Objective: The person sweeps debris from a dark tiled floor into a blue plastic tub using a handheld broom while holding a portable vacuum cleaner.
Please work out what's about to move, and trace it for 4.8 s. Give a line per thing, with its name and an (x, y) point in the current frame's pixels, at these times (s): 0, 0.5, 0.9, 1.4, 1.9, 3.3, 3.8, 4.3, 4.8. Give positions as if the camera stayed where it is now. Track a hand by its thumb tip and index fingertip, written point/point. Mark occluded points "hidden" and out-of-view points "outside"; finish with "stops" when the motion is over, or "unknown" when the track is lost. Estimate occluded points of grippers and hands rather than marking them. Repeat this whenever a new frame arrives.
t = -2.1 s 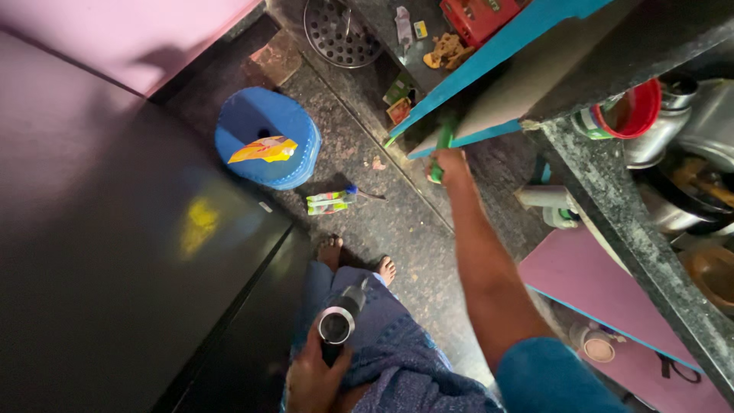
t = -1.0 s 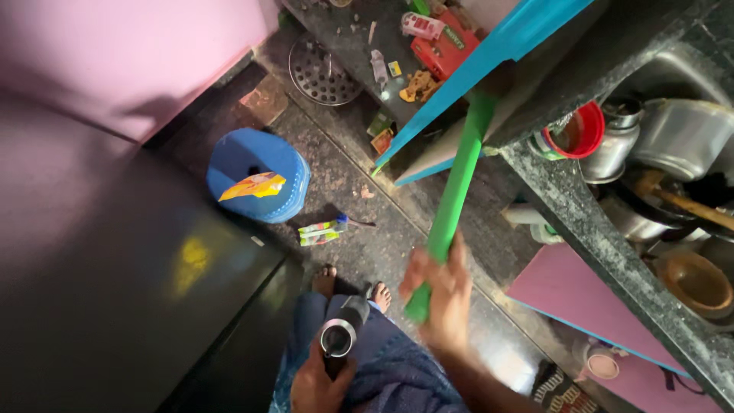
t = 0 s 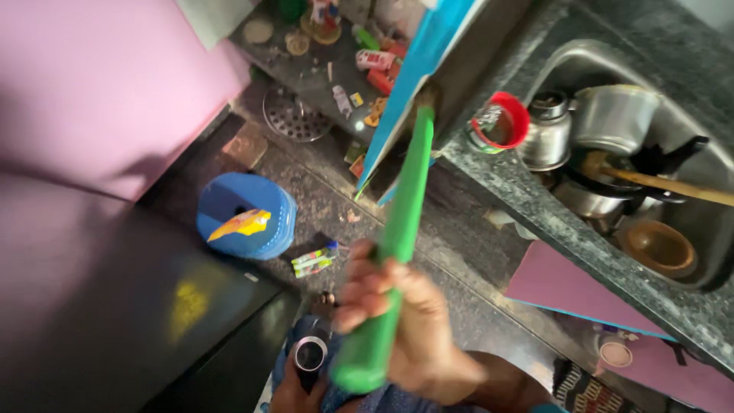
grass broom with green handle: (422, 132) hidden (439, 161) (392, 171) (377, 210) (424, 290) (405, 254) (399, 281) (356, 230)
black handheld vacuum cleaner: (311, 348) (303, 364) (309, 372) (312, 386) (320, 360) (359, 376) (332, 381) (322, 373) (348, 355)
left hand: (324, 381)/(297, 342) (326, 386)/(296, 345) (322, 406)/(288, 372) outside/(287, 385) (330, 389)/(301, 354) (371, 405)/(342, 375) (347, 410)/(314, 380) (331, 405)/(304, 367) (366, 374)/(334, 354)
right hand: (401, 265)/(370, 252) (313, 334)/(310, 309) (321, 275)/(325, 273) (374, 213)/(386, 206) (400, 295)/(401, 282) (493, 366)/(483, 332) (444, 326)/(438, 313) (474, 353)/(466, 321) (452, 290)/(431, 268)

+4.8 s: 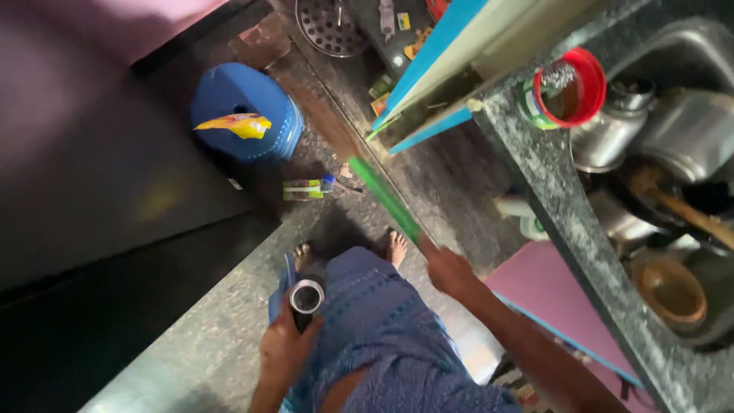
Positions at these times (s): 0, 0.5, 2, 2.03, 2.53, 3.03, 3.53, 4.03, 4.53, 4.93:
grass broom with green handle: (358, 166) (386, 182) (368, 186) stops
black handheld vacuum cleaner: (306, 294) (339, 295) (320, 237) (321, 237) (328, 236) (329, 235) (335, 242) (337, 234) stops
green packet with white brush: (303, 189) (303, 189) (303, 189) (303, 189) (303, 189) (303, 189) (317, 193) (374, 153) (377, 154) hidden
left hand: (318, 319)/(292, 288) (351, 313)/(324, 295) (333, 242)/(328, 246) (334, 242)/(330, 247) (342, 242)/(337, 246) (343, 240)/(338, 243) (348, 247)/(347, 249) (351, 239)/(350, 243) stops
right hand: (436, 265)/(424, 236) (468, 236)/(453, 221) (347, 188)/(338, 174) (343, 185)/(335, 171) (334, 190)/(327, 186) unknown

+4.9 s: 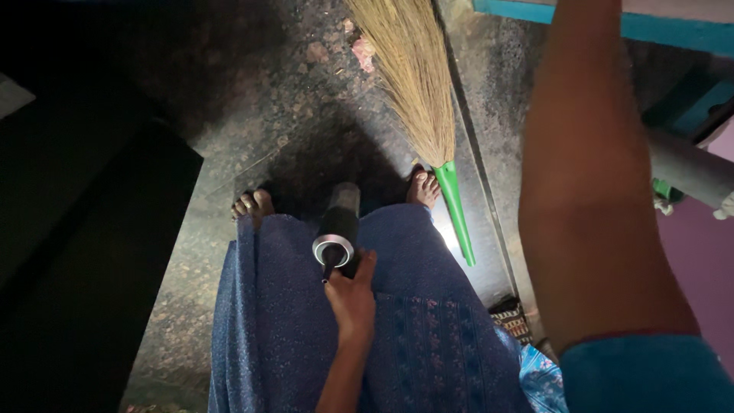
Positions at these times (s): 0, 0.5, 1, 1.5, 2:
grass broom with green handle: (427, 115) (436, 120) (415, 109) (434, 180) (439, 199)
black handheld vacuum cleaner: (337, 231) (339, 231) (332, 240) (318, 228) (337, 285)
left hand: (369, 257)/(367, 256) (369, 256)/(368, 258) (365, 265)/(359, 267) (350, 248)/(348, 259) (357, 310)/(331, 297)
right hand: (465, 22)/(491, 5) (430, 175)/(453, 173) (434, 180)/(452, 161) (472, 288)/(475, 237) (511, 359)/(516, 304)

